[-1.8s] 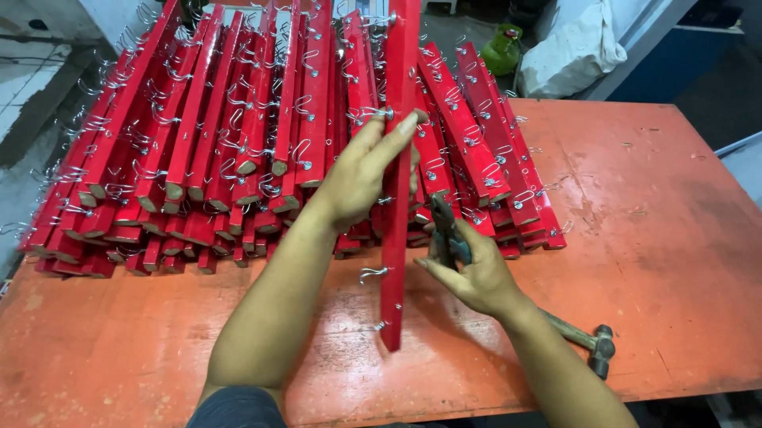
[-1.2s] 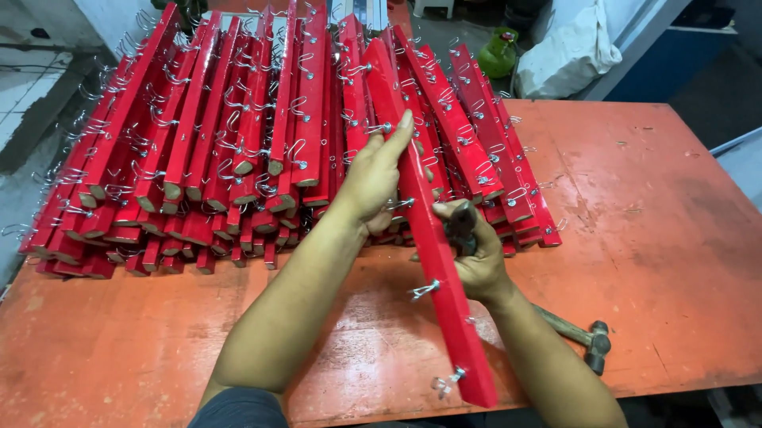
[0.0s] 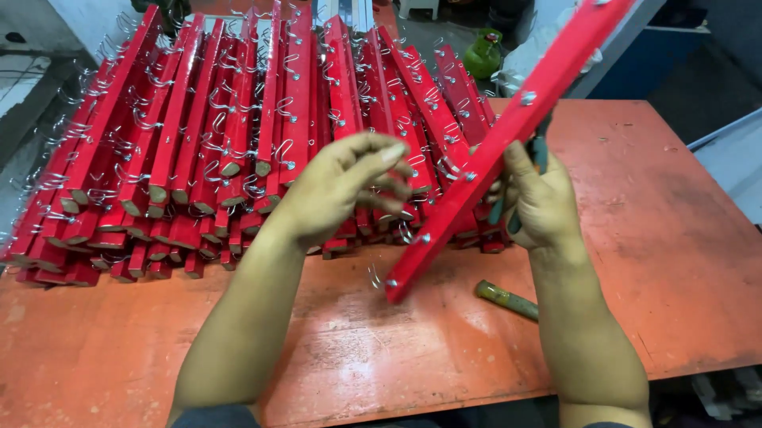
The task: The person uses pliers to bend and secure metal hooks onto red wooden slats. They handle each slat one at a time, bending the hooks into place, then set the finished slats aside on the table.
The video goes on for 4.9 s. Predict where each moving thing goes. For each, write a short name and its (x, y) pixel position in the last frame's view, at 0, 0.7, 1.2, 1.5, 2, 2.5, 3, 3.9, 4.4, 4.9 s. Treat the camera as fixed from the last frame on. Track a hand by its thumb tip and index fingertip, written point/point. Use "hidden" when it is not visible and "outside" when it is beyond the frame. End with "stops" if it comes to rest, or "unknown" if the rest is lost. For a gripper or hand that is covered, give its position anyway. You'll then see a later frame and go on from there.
red wooden slat with metal hooks: (500, 145) (412, 158) (391, 157) (372, 165) (371, 161) (368, 158) (367, 157) (415, 164) (412, 168) (400, 179)
teal-handled pliers: (532, 160) (441, 152) (425, 149) (440, 163) (436, 169) (423, 170) (405, 196) (441, 174) (447, 171) (433, 182)
left hand: (398, 150)/(409, 148) (425, 174)/(422, 113) (410, 175)/(408, 120) (398, 169)/(387, 129) (396, 171)/(383, 138) (390, 167)/(381, 125) (391, 163)/(379, 120) (310, 32)/(385, 71) (345, 64)/(379, 49) (360, 143)/(365, 69)
right hand: (507, 141)/(506, 154) (397, 186)/(419, 177) (380, 193)/(399, 170) (447, 195)/(444, 196) (450, 188)/(442, 188) (438, 175)/(445, 203) (403, 188)/(402, 226) (408, 209)/(426, 203) (418, 211)/(424, 181) (407, 220)/(419, 207)

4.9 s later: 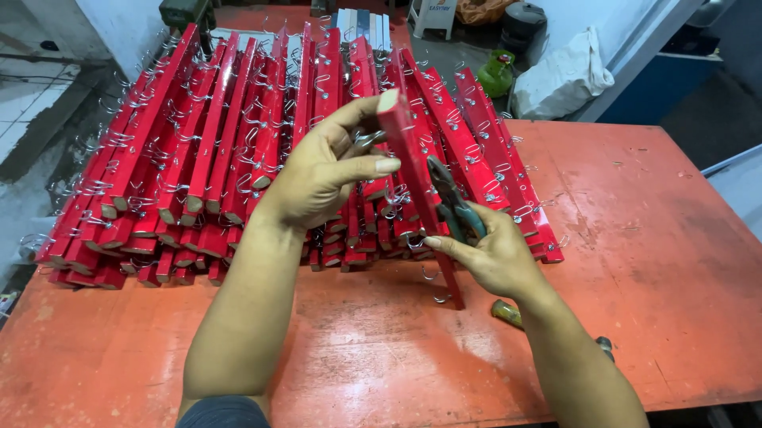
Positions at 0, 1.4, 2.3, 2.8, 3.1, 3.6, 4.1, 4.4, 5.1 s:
red wooden slat with metal hooks: (424, 202) (400, 207) (405, 208) (427, 186) (471, 213) (453, 184) (426, 134) (418, 137) (412, 111)
teal-handled pliers: (454, 204) (424, 141) (435, 208) (513, 238) (563, 189) (509, 135) (476, 99) (443, 107) (427, 100)
left hand: (392, 168)/(398, 99) (389, 167)/(371, 130) (397, 158)/(381, 116) (398, 163)/(390, 104) (284, 125)/(399, 145) (432, 228)/(439, 208) (431, 149)/(434, 159) (428, 140)/(434, 136) (411, 121)/(407, 106)
right hand: (427, 241)/(439, 228) (442, 158)/(437, 142) (439, 216)/(442, 243) (489, 281)/(505, 271) (547, 217)/(552, 191) (498, 165)/(495, 125) (450, 124)/(456, 113) (424, 123)/(428, 122) (412, 92)/(416, 97)

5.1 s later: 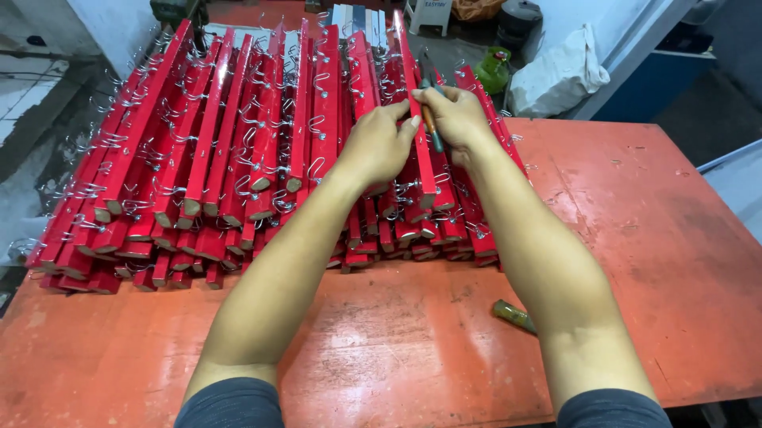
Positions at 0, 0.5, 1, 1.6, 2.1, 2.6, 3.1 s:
red wooden slat with metal hooks: (416, 109) (404, 122) (429, 109) (422, 119) (401, 120) stops
teal-handled pliers: (430, 97) (419, 105) (450, 77) (437, 81) (418, 83) (428, 106) (577, 138)
left hand: (415, 120)/(410, 104) (407, 134)/(406, 117) (401, 146)/(393, 111) (397, 154)/(397, 135) (382, 146)/(392, 134) (383, 150)/(381, 128) (388, 152)/(388, 127)
right hand: (415, 90)/(419, 95) (407, 113)/(416, 104) (430, 90)/(457, 68) (422, 100)/(440, 75) (403, 99)/(429, 77) (405, 115)/(425, 107) (555, 154)/(559, 135)

